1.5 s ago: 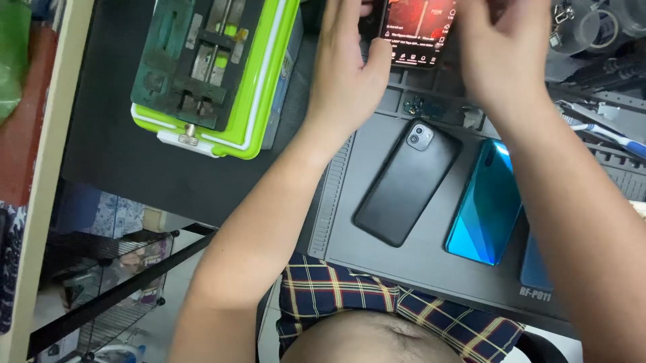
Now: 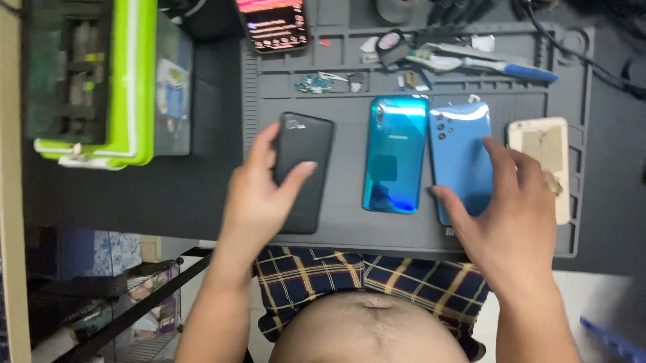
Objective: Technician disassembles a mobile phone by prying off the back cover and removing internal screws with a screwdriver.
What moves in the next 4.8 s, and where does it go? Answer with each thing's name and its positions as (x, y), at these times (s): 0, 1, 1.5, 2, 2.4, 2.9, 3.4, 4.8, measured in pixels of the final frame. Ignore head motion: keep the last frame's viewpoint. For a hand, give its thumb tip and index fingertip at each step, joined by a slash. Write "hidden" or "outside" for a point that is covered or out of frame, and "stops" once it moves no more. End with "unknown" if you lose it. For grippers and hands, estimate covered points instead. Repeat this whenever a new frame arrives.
black smartphone: (302, 173) (282, 144) (265, 148) stops
light blue smartphone: (461, 159) (386, 197) (347, 180) (330, 181) (367, 198) (369, 188) (364, 189) (366, 207)
glossy teal Samsung smartphone: (396, 154) (396, 154) (396, 154) (385, 143) (494, 160) (508, 167) stops
left hand: (310, 167)/(281, 127) (283, 184)/(254, 134) (323, 202)/(322, 176) (311, 205)/(305, 178) (329, 192)/(355, 191) (344, 177)/(360, 177) (347, 192)/(354, 195) (348, 205)/(353, 209)
right hand: (439, 190)/(488, 139) (411, 221)/(406, 188) (401, 155)/(397, 145) (367, 166)/(411, 88) (498, 170)/(517, 125) (516, 167)/(538, 136) (405, 184)/(399, 191) (402, 202)/(398, 202)

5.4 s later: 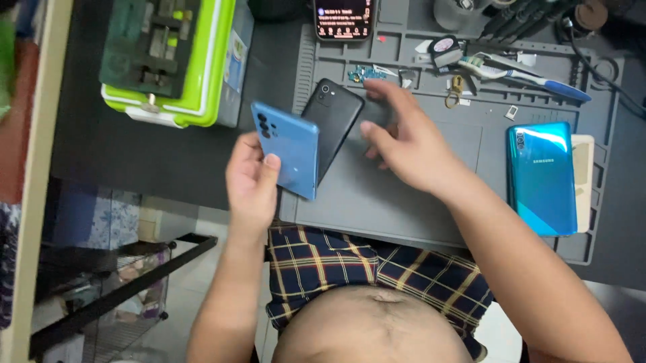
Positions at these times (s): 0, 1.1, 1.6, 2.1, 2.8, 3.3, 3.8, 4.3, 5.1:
black smartphone: (331, 121) (438, 197) (448, 208) (410, 177) (399, 163) (411, 178) (409, 169) (369, 159) (363, 160)
light blue smartphone: (288, 149) (309, 130) (290, 128) stops
dark SIM card tray: hidden hidden hidden hidden hidden hidden hidden (459, 150) (467, 126)
left hand: (272, 151)/(271, 137) (333, 159)/(295, 106) (356, 185)/(334, 126) (442, 188)/(389, 119) (431, 169)/(385, 109) (458, 195)/(402, 138) (456, 182)/(397, 135) (402, 159)/(337, 126) (402, 162)/(346, 121)
right hand: (368, 126)/(365, 88) (474, 207)/(476, 174) (489, 215)/(498, 157) (442, 225)/(431, 206) (441, 218)/(437, 215) (455, 222)/(455, 222) (461, 215)/(461, 212) (474, 151)/(470, 151) (411, 208)/(408, 204)

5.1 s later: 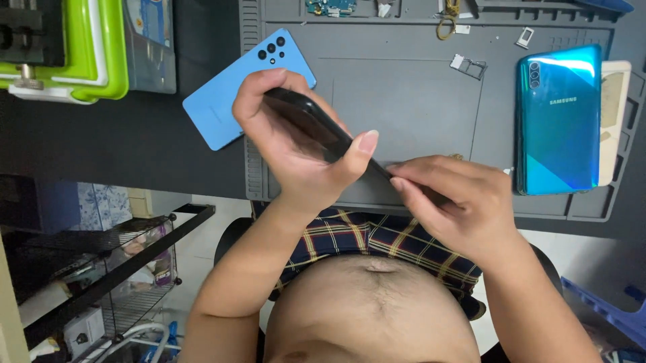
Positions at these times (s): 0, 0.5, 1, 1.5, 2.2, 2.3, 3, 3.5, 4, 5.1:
black smartphone: (323, 131) (369, 154) (402, 201) (419, 181) (522, 230) (471, 191) (315, 186) (330, 182) (350, 163) (419, 174)
left hand: (374, 130)/(288, 80) (411, 164)/(353, 109) (410, 212)/(415, 186) (433, 190)/(400, 155) (524, 211)/(509, 199) (500, 209)/(473, 170) (364, 190)/(304, 138) (371, 188)/(310, 133) (373, 182)/(328, 107) (396, 192)/(428, 145)
right hand: (395, 181)/(392, 175) (407, 192)/(411, 188) (427, 202)/(439, 204) (475, 186)/(478, 184) (577, 172)/(585, 167) outside (403, 172)/(402, 169) (454, 72)/(444, 70) (461, 65)/(454, 78) (488, 181)/(491, 164)

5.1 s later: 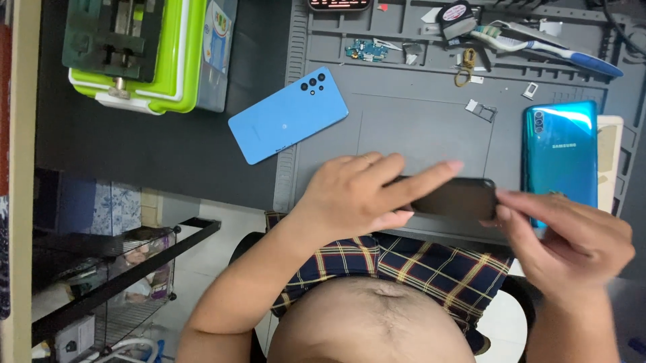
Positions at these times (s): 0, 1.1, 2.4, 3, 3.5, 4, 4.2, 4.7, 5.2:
black smartphone: (439, 198) (436, 213) (396, 227) (368, 223) (409, 228) (432, 209) (440, 207) (450, 200) (462, 217)
left hand: (414, 215)/(450, 171) (409, 194)/(439, 189) (385, 214)/(382, 212) (350, 212)/(386, 218) (386, 216)/(396, 214) (419, 215)/(442, 187) (433, 215)/(460, 185) (448, 219)/(480, 173) (490, 259)/(479, 167)
right hand: (503, 208)/(505, 193) (512, 226)/(501, 212) (446, 245)/(420, 232) (363, 231)/(364, 238) (495, 258)/(449, 224) (500, 210)/(462, 183) (489, 200)/(462, 176) (503, 177)/(478, 165) (514, 271)/(511, 194)

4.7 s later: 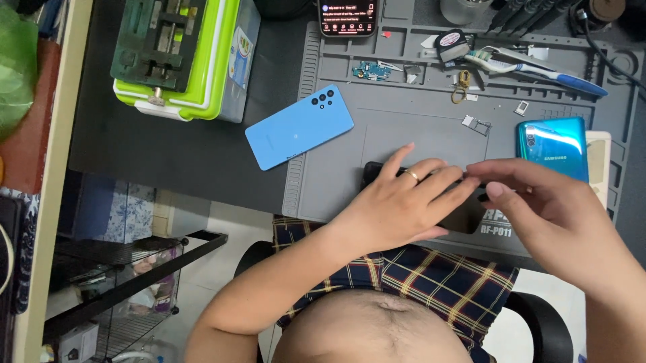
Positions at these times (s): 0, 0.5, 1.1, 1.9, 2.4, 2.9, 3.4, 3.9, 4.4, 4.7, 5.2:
black smartphone: (444, 207) (450, 217) (449, 212) (446, 207) (415, 184) (396, 163) (405, 171) (378, 166) (364, 181) (365, 173) (365, 166)
black phone back cover: hidden hidden hidden hidden (433, 171) (407, 152) (422, 159) (382, 147) (368, 161) stops
left hand: (444, 227)/(470, 181) (476, 255)/(462, 169) (480, 252)/(466, 166) (471, 245)/(451, 162) (444, 221)/(404, 136) (431, 194)/(385, 111) (441, 201)/(394, 117) (400, 166)/(353, 102) (366, 167)/(332, 113) (360, 154)/(329, 108) (355, 144)/(336, 108)
right hand: (491, 184)/(469, 174) (498, 267)/(495, 197) (492, 249)/(485, 197) (497, 243)/(488, 188) (445, 237)/(460, 190) (433, 219)/(434, 193) (429, 225)/(443, 221) (418, 221)/(417, 183) (428, 213)/(412, 182) (438, 220)/(412, 182) (438, 215)/(414, 185)

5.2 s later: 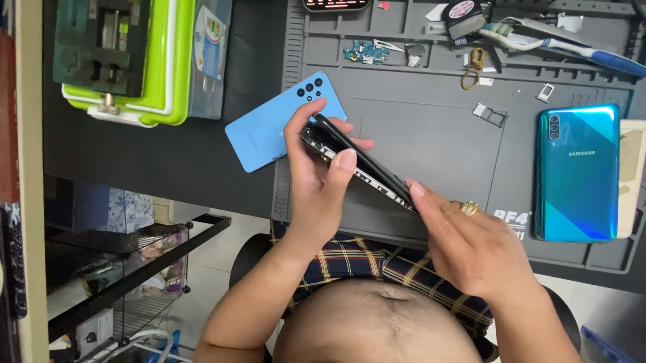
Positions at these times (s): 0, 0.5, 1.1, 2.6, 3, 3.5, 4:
black smartphone: (361, 171) (364, 169) (364, 174) (339, 192) (340, 193) (344, 188) (387, 178)
black phone back cover: (367, 161) (372, 163) (368, 167) (389, 137) (391, 134) (469, 140) (507, 113)
left hand: (348, 152)/(325, 107) (346, 147)/(325, 112) (340, 153)/(320, 119) (330, 184)/(307, 138) (330, 183)/(309, 138) (334, 177)/(315, 126) (362, 183)/(342, 133)
right hand: (445, 221)/(418, 190) (439, 209)/(418, 187) (428, 211)/(415, 183) (447, 179)/(440, 159) (452, 177)/(454, 155) (535, 180)/(537, 151) (585, 149)/(590, 117)

